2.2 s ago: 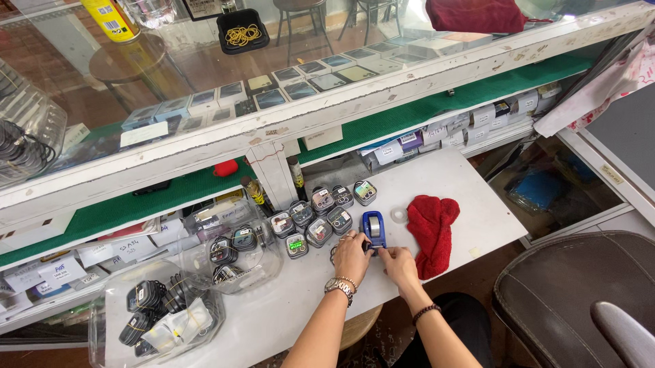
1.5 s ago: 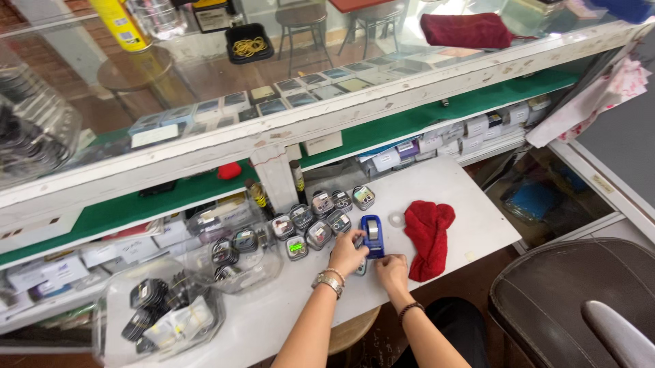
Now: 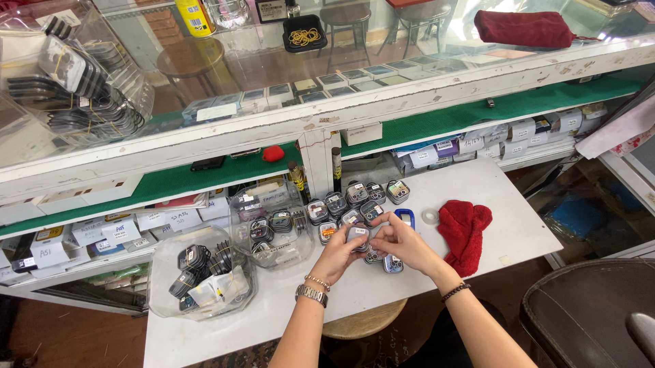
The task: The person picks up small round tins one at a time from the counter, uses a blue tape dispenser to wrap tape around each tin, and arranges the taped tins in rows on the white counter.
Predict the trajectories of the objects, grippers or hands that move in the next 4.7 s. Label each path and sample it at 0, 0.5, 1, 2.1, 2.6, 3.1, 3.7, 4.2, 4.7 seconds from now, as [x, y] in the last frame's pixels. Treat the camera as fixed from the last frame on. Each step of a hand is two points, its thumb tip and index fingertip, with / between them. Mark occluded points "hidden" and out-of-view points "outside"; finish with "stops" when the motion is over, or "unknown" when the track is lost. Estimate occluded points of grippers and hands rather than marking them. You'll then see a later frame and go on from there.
blue tape dispenser: [405, 220] [405, 220] [405, 220] [412, 232] stops
small rounded tin with pale blue insert: [357, 237] [349, 232] [344, 236] [388, 253] [390, 255] [383, 246] [349, 239] [350, 243] [353, 244]
left hand: [363, 236]/[365, 228] [352, 229]/[351, 225] [347, 234]/[349, 227] [398, 259]/[395, 250] [400, 259]/[396, 251] [393, 250]/[384, 239] [353, 240]/[354, 227] [356, 243]/[353, 224] [348, 238]/[356, 226]
right hand: [374, 242]/[374, 228] [362, 252]/[365, 224] [356, 249]/[352, 235] [403, 244]/[407, 252] [407, 257]/[406, 266] [416, 261]/[416, 267] [380, 241]/[380, 237] [367, 245]/[369, 236] [368, 247]/[367, 230]

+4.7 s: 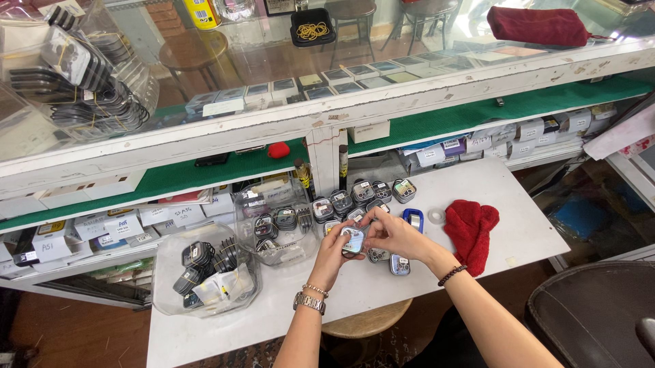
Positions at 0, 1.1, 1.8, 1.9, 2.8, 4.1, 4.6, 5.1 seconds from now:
small rounded tin with pale blue insert: [351, 240] [344, 240] [342, 244] [338, 245] [349, 261] [346, 267] stops
small rounded tin with iridescent lid: [400, 265] [400, 265] [400, 265] [396, 265] [361, 266] [346, 262] stops
small rounded tin with grey lid: [379, 252] [379, 252] [379, 252] [379, 252] [379, 252] [345, 257] stops
left hand: [346, 235]/[355, 223] [343, 230]/[344, 228] [347, 237]/[344, 232] [346, 239]/[343, 237] [350, 258]/[351, 251] [348, 271]/[344, 246] [343, 275]/[324, 245] [341, 271]/[336, 250]
right hand: [366, 244]/[365, 227] [371, 240]/[370, 221] [355, 254]/[344, 266] [372, 252]/[375, 260] [355, 275]/[360, 244] [356, 272]/[349, 247] [348, 274]/[355, 242] [348, 277]/[351, 257]

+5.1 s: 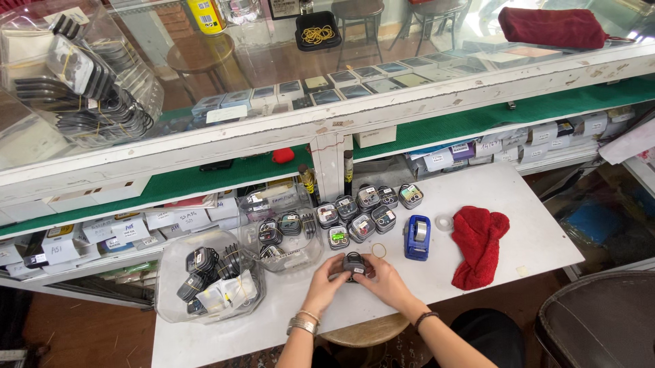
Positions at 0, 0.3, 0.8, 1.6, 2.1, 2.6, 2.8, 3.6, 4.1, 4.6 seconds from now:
small rounded tin with pale blue insert: [354, 267] [346, 261] [348, 261] [346, 261] [357, 238] [401, 190] [385, 194] [416, 208] stops
thin rubber band: [379, 250] [376, 249] [361, 251] hidden hidden hidden hidden hidden hidden hidden
left hand: [349, 272]/[345, 251] [344, 259]/[348, 255] [341, 259]/[351, 256] [348, 266]/[348, 255] [356, 240]/[356, 233] [384, 224]/[379, 213] [370, 227]/[375, 225] [305, 226]/[298, 230] [311, 254]/[307, 231] [287, 250]/[291, 214]
right hand: [356, 278]/[359, 258] [369, 253]/[372, 240] [360, 249]/[358, 248] [375, 234]/[359, 238] [383, 244]/[382, 233] [399, 189]/[408, 182] [385, 185]/[393, 181] [317, 211]/[312, 202] [337, 230]/[329, 226] [321, 235]/[315, 218]

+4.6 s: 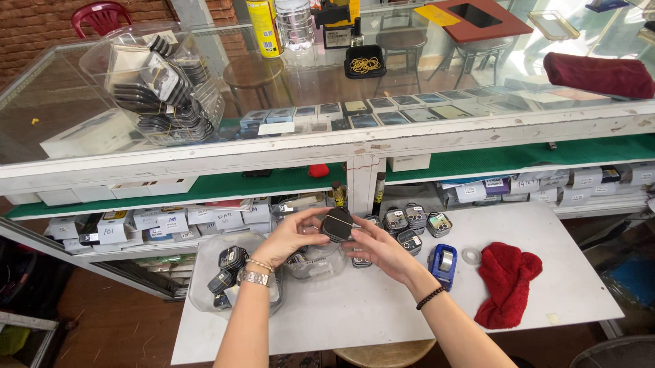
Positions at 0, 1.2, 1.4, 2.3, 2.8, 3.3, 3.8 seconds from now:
small black-backed tin with white label: [338, 226] [398, 275] [390, 283] [380, 279] [389, 285] [396, 287] [424, 281]
left hand: [327, 238]/[332, 210] [388, 275]/[397, 271] [385, 283]/[389, 280] [386, 289]/[378, 265] [379, 290]/[378, 277] [395, 282]/[380, 273] [438, 288]/[439, 276]
right hand: [356, 231]/[350, 218] [421, 230]/[424, 229] [411, 258]/[412, 261] [383, 265]/[378, 264] [388, 279]/[395, 259] [404, 288]/[405, 279] [464, 289]/[459, 290]

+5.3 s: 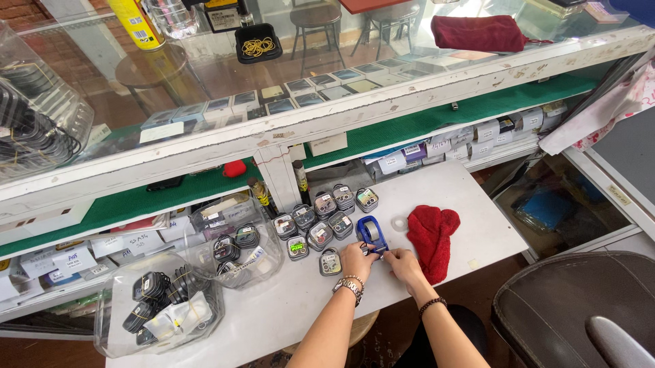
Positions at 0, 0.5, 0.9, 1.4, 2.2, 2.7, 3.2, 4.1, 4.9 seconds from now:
blue tape dispenser: [372, 235] [366, 237] [366, 237] [366, 237] [366, 237] [366, 237] [366, 237] [375, 239] [361, 244]
small black-backed tin with white label: [367, 248] [353, 250] [338, 244] [338, 245] [334, 244] [328, 242] [340, 246] [363, 257] [347, 249]
left hand: [381, 251]/[375, 244] [364, 244]/[360, 237] [340, 238]/[345, 230] [341, 239]/[345, 231] [335, 238]/[339, 233] [329, 237]/[334, 232] [351, 241]/[343, 236] [379, 255]/[377, 248] [350, 249]/[348, 241]
right hand: [381, 248]/[381, 255] [386, 250]/[385, 254] [359, 247]/[356, 234] [352, 248]/[347, 224] [354, 240]/[353, 219] [338, 252]/[336, 235] [386, 234]/[387, 233] [386, 255]/[385, 257] [378, 244]/[378, 240]

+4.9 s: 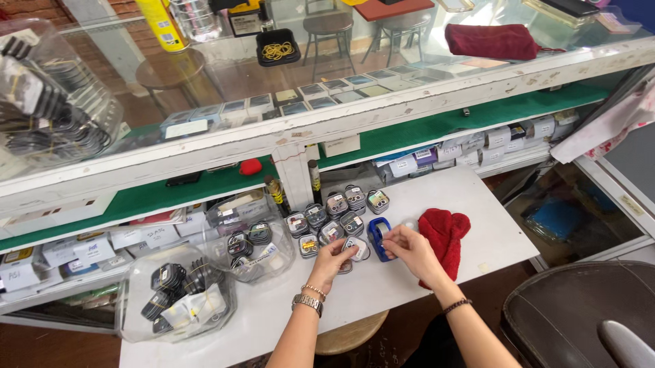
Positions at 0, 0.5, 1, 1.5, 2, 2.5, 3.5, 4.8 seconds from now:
small black-backed tin with white label: [355, 248] [335, 247] [333, 246] [333, 245] [320, 244] [319, 245] [317, 272] [313, 278]
left hand: [358, 249]/[356, 241] [339, 245]/[341, 237] [338, 244]/[339, 236] [338, 243]/[340, 238] [323, 234]/[325, 233] [324, 236]/[323, 234] [323, 274]/[311, 255] [385, 263]/[381, 253]
right hand: [386, 244]/[386, 240] [350, 245]/[344, 226] [347, 244]/[340, 221] [344, 247]/[339, 223] [351, 243]/[348, 224] [333, 261]/[331, 242] [393, 241]/[397, 244] [395, 260]/[394, 265]

